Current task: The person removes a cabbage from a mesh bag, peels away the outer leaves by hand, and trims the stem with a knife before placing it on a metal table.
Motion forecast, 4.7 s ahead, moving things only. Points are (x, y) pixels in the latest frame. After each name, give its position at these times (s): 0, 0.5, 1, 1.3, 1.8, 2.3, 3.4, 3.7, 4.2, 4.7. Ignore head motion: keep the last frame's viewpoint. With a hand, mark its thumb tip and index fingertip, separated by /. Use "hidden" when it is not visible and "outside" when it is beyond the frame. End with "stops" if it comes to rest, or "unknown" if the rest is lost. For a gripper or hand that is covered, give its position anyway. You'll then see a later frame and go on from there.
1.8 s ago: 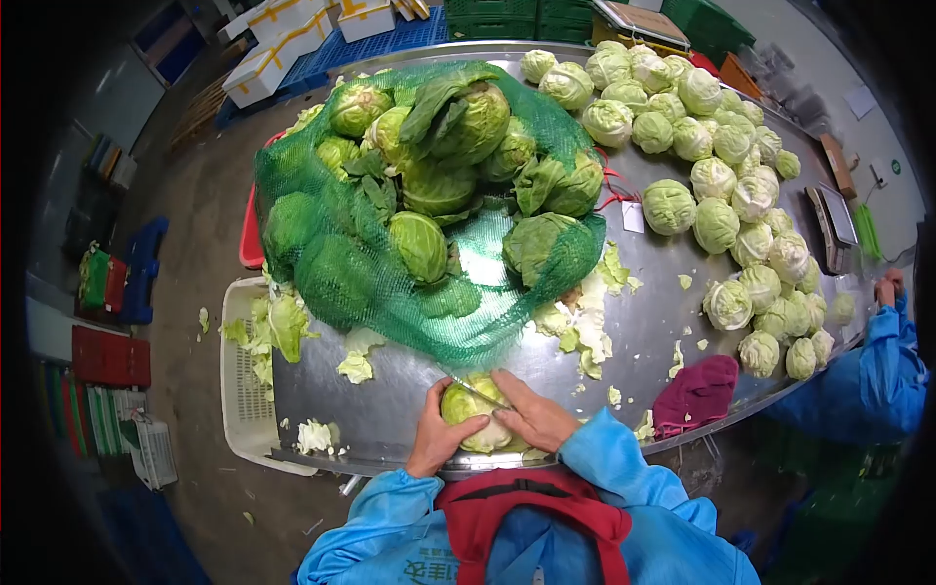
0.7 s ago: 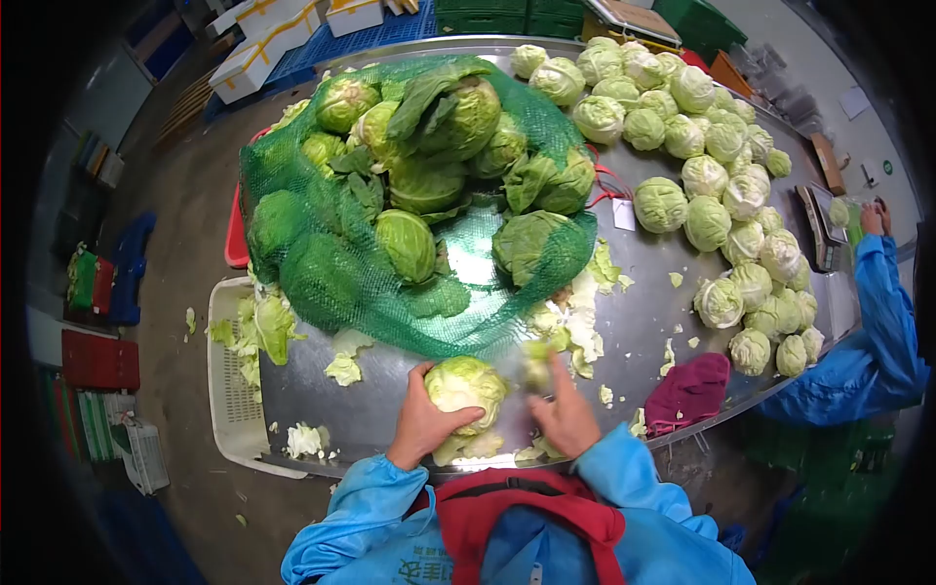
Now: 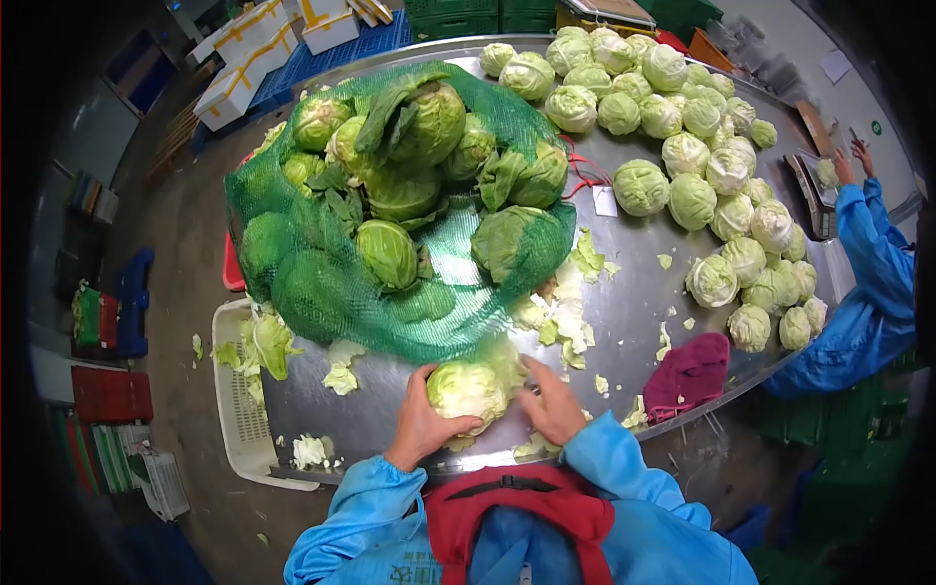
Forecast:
pale green cabbage: (468, 395) (475, 392) (457, 395) (474, 389) (490, 387) (480, 397) (482, 410) (462, 405) (463, 400) (444, 412)
small knife: hidden hidden (566, 391) (489, 384) (543, 343) hidden hidden hidden (469, 374) (507, 357)
left hand: (478, 422)/(434, 366) (483, 410)/(444, 364) (474, 422)/(422, 376) (500, 413)/(445, 359) (499, 423)/(456, 356) (492, 426)/(444, 371) (470, 452)/(469, 379) (469, 445)/(440, 375) (480, 425)/(444, 364) (455, 443)/(422, 382)
right hand: (520, 383)/(531, 356) (505, 377)/(503, 351) (556, 408)/(562, 383) (500, 406)/(512, 360) (544, 369)/(545, 352) (531, 401)/(554, 358) (514, 365)/(521, 356) (489, 407)/(502, 375) (477, 395)/(480, 379) (493, 372)/(501, 366)

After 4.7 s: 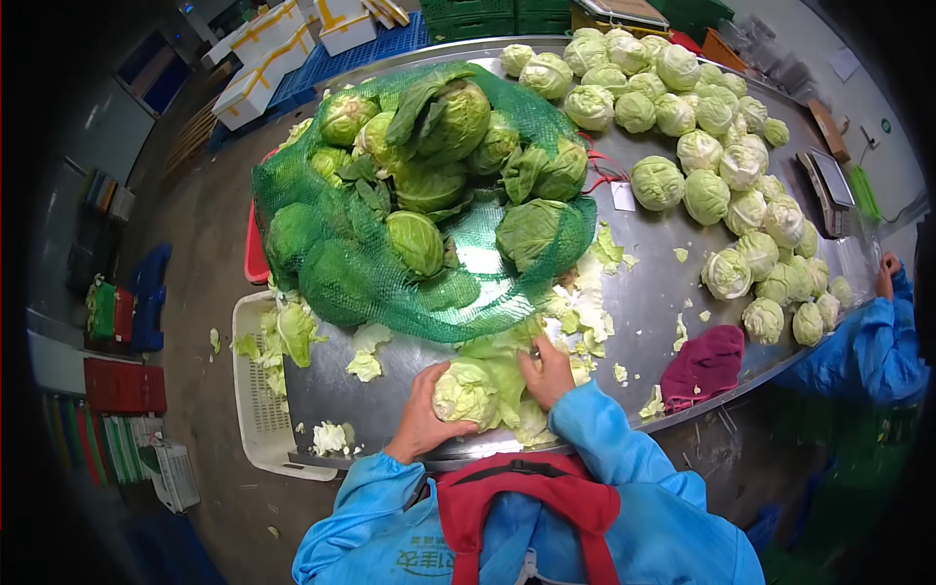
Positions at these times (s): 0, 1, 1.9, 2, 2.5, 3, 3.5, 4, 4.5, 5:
pale green cabbage: (468, 395) (476, 393) (490, 364) (490, 363) (479, 379) (490, 375) (496, 370) (495, 391) (481, 414) (478, 411)
small knife: (531, 342) hidden (503, 359) (501, 356) (522, 359) (488, 372) (533, 315) (493, 364) (542, 343) (540, 353)
left hand: (478, 426)/(447, 366) (427, 390)/(483, 386) (507, 394)/(455, 341) (506, 392)/(456, 340) (495, 407)/(451, 362) (514, 397)/(468, 346) (507, 406)/(466, 344) (511, 421)/(471, 365) (493, 448)/(461, 385) (498, 440)/(446, 374)
right hand: (517, 357)/(524, 351) (514, 398)/(518, 372) (522, 386)/(528, 343) (522, 381)/(525, 341) (546, 370)/(540, 342) (513, 398)/(513, 349) (541, 339)/(532, 329) (506, 391)/(511, 356) (526, 361)/(530, 358) (524, 364)/(530, 357)

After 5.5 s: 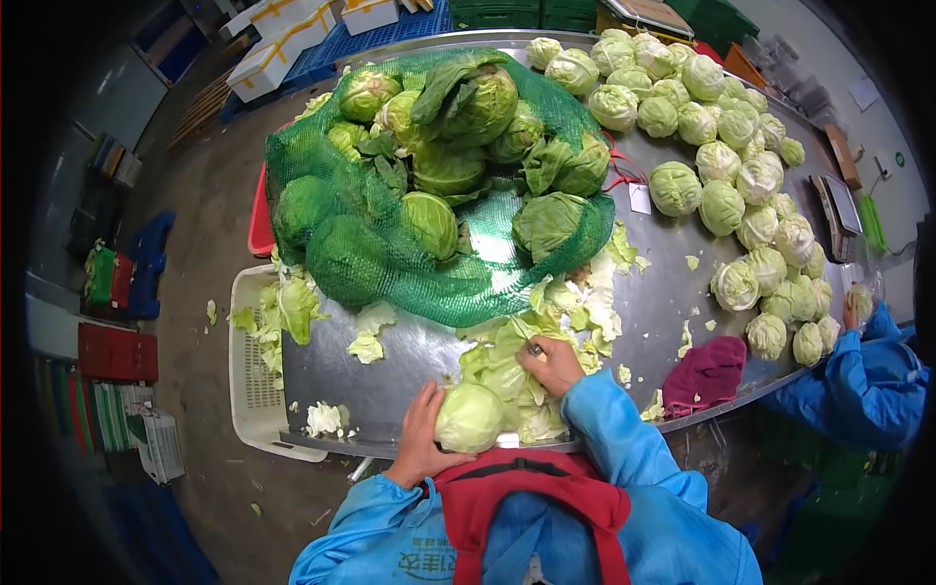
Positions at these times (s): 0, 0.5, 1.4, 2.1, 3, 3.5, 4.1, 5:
pale green cabbage: (468, 418) (429, 407) (460, 388) (494, 388) (494, 392) (465, 407) (482, 407) (591, 393)
small knife: (528, 341) (546, 341) (524, 370) (550, 343) (477, 383) (615, 329) (627, 306) (601, 327)
left hand: (474, 456)/(437, 387) (445, 419)/(416, 373) (461, 403)/(420, 349) (463, 382)/(428, 351) (413, 367)/(473, 365) (429, 377)/(486, 374) (458, 371)/(518, 369) (461, 343)/(510, 328)
right hand: (519, 356)/(523, 355) (533, 356)/(537, 350) (507, 379)/(515, 346) (536, 356)/(542, 353) (513, 409)/(507, 357) (593, 351)/(607, 324) (586, 338)/(585, 342) (571, 365)/(569, 362)

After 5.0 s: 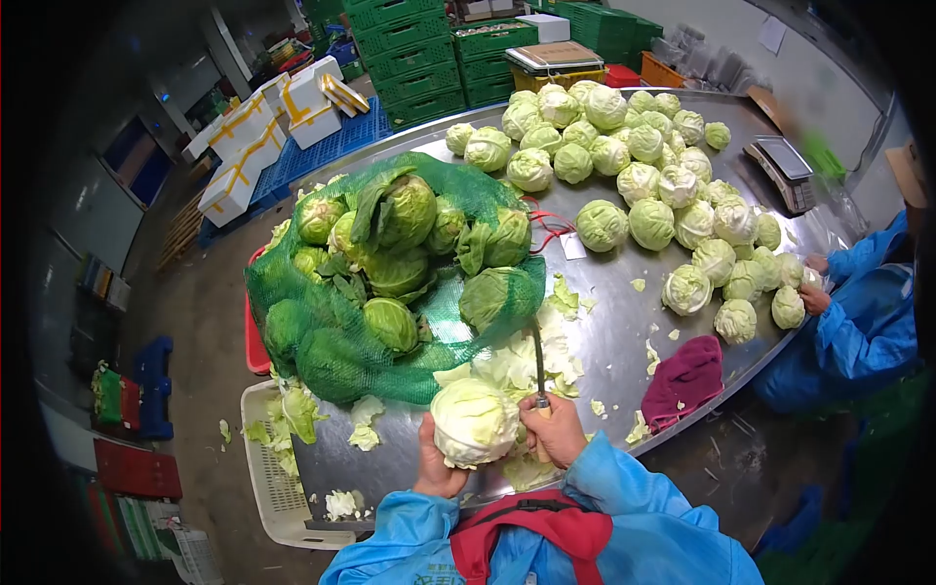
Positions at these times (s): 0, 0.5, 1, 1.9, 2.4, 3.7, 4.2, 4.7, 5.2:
pale green cabbage: (474, 421) (547, 361) (592, 351) (771, 278) (735, 223) (767, 232) stops
green cabbage: (494, 298) (494, 298) (494, 298) (494, 298) (494, 298) (529, 302) (476, 372) (480, 445) (489, 440)
small knife: (540, 373) (600, 339) (661, 322) (787, 293) (786, 218) (557, 272) (526, 324) (525, 406) (510, 440)
left hand: (420, 412)/(464, 393) (540, 372)/(501, 339) (568, 341)/(572, 327) (642, 278)/(640, 284) (551, 429)/(537, 402) (487, 302)/(494, 310) (477, 374)/(439, 359) (501, 472)/(443, 430) (513, 465)/(454, 423)
right hand: (521, 411)/(521, 409) (579, 372)/(583, 352) (652, 351)/(644, 330) (790, 292)/(773, 286) (764, 225)/(770, 225) (538, 308)/(553, 287) (511, 352)/(511, 338) (514, 439)/(521, 426) (531, 463)/(540, 453)

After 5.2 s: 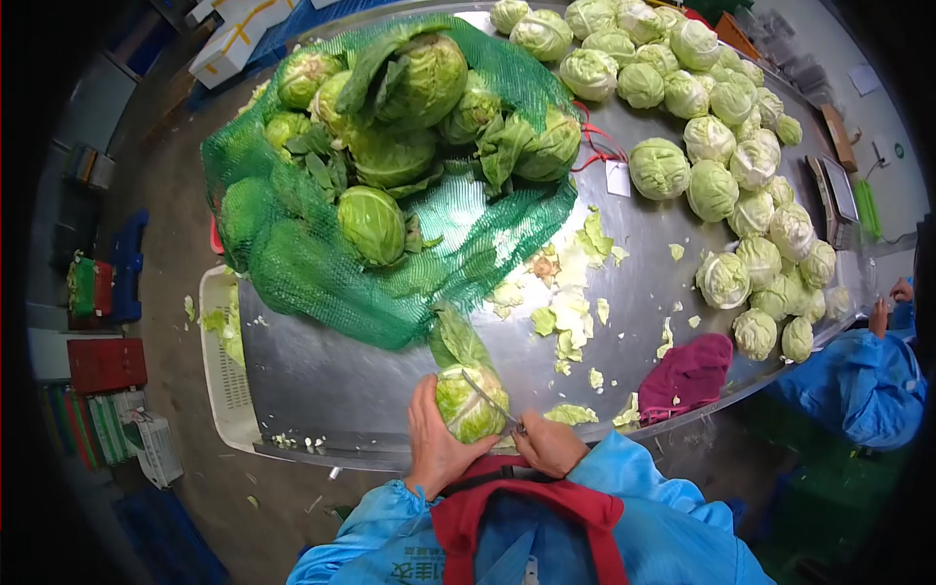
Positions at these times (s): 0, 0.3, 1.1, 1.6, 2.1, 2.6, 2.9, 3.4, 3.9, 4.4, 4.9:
green cabbage: (471, 402) (474, 401) (450, 402) (437, 403) (456, 409) (478, 407) (445, 416) (444, 412) (462, 406) (453, 401) (466, 397)
small knife: (494, 402) (489, 400) (475, 391) (493, 364) (505, 352) (517, 341) (528, 362) (543, 392) (505, 382) (539, 390) hidden
left hand: (493, 437)/(433, 376) (490, 439)/(441, 377) (455, 415)/(413, 389) (435, 421)/(401, 383) (475, 439)/(413, 382) (486, 441)/(438, 378) (454, 439)/(415, 388) (449, 422)/(402, 385) (474, 429)/(430, 380) (464, 425)/(421, 377) (475, 422)/(427, 368)
right hand: (513, 436)/(525, 425) (499, 403)/(510, 388) (487, 413)/(492, 383) (503, 397)/(500, 383) (493, 413)/(504, 356) (520, 360)/(515, 343) (532, 398)/(533, 370) (519, 404)/(530, 386) (491, 389)/(494, 367) (517, 405)/(526, 382) (497, 381)/(491, 346)

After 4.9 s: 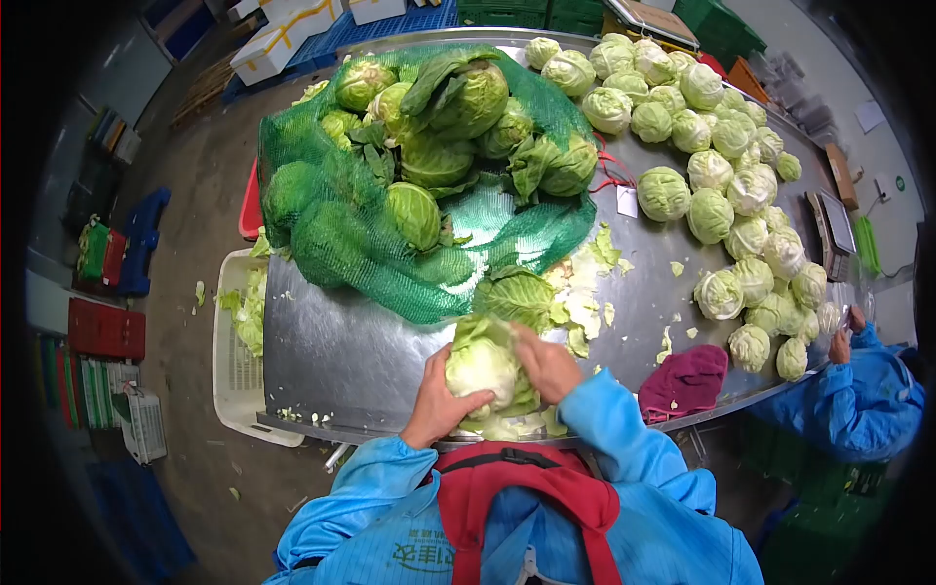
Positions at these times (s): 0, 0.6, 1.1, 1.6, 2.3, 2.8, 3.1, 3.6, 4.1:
green cabbage: (483, 373) (450, 377) (455, 370) (459, 371) (459, 388) (443, 391) (439, 382) stops
small knife: hidden hidden (503, 366) (518, 336) (478, 356) (487, 367) (473, 355) (454, 355) (508, 345)
left hand: (489, 396)/(449, 344) (456, 396)/(422, 357) (454, 381)/(417, 357) (463, 385)/(421, 356) (470, 410)/(438, 367) (459, 416)/(416, 366) (452, 405)/(409, 359) (439, 366)/(414, 354) (447, 376)/(411, 351)
right hand: (513, 357)/(510, 327) (546, 361)/(570, 324) (488, 376)/(494, 358) (502, 358)/(504, 357) (463, 359)/(470, 336) (471, 378)/(476, 369) (474, 377)/(480, 369) (465, 377)/(471, 354) (492, 359)/(507, 325)

